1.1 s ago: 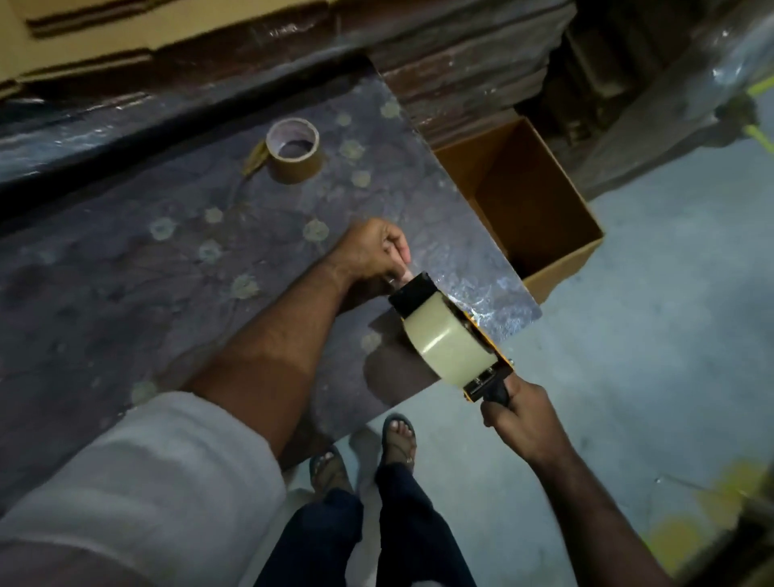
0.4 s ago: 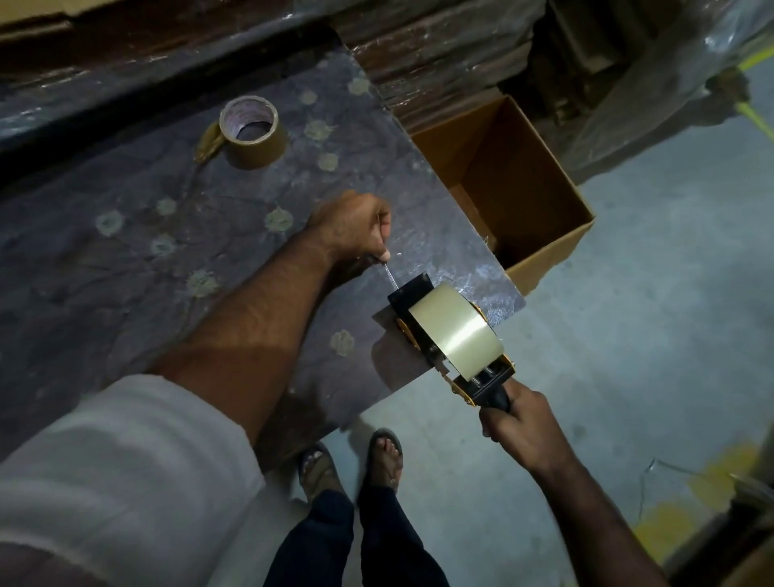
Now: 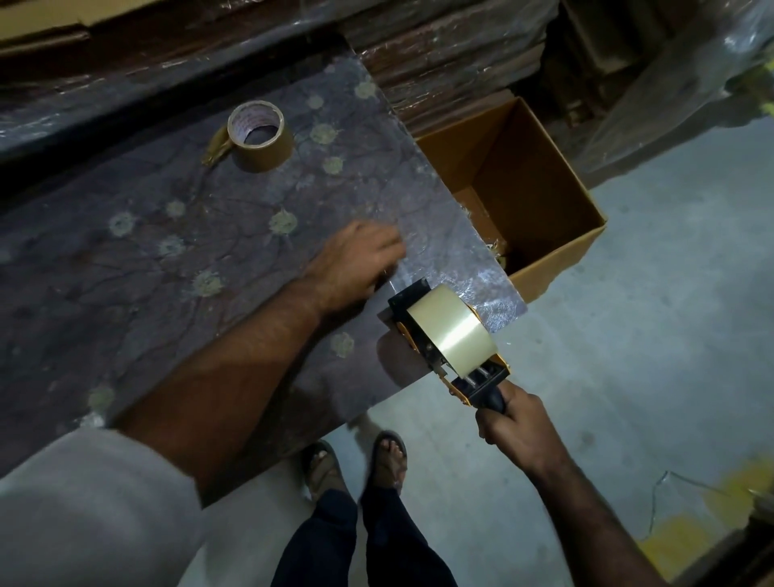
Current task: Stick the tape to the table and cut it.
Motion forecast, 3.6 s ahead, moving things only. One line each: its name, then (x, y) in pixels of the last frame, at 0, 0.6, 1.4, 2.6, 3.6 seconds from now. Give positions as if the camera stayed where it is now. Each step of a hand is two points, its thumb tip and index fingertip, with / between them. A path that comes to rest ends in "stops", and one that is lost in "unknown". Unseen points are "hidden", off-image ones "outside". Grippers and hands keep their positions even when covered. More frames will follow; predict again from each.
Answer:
orange and black tape dispenser with clear tape roll: (450, 343) (486, 392) (502, 398) (295, 344) (335, 175)
left hand: (383, 268)/(397, 250) (438, 306)/(403, 249) (459, 342)/(407, 254) (174, 360)/(186, 379) (237, 296)/(243, 312)
right hand: (486, 419)/(481, 412) (500, 452)/(506, 468) (505, 478)/(512, 481) (290, 399)/(264, 438) (353, 241)/(376, 222)

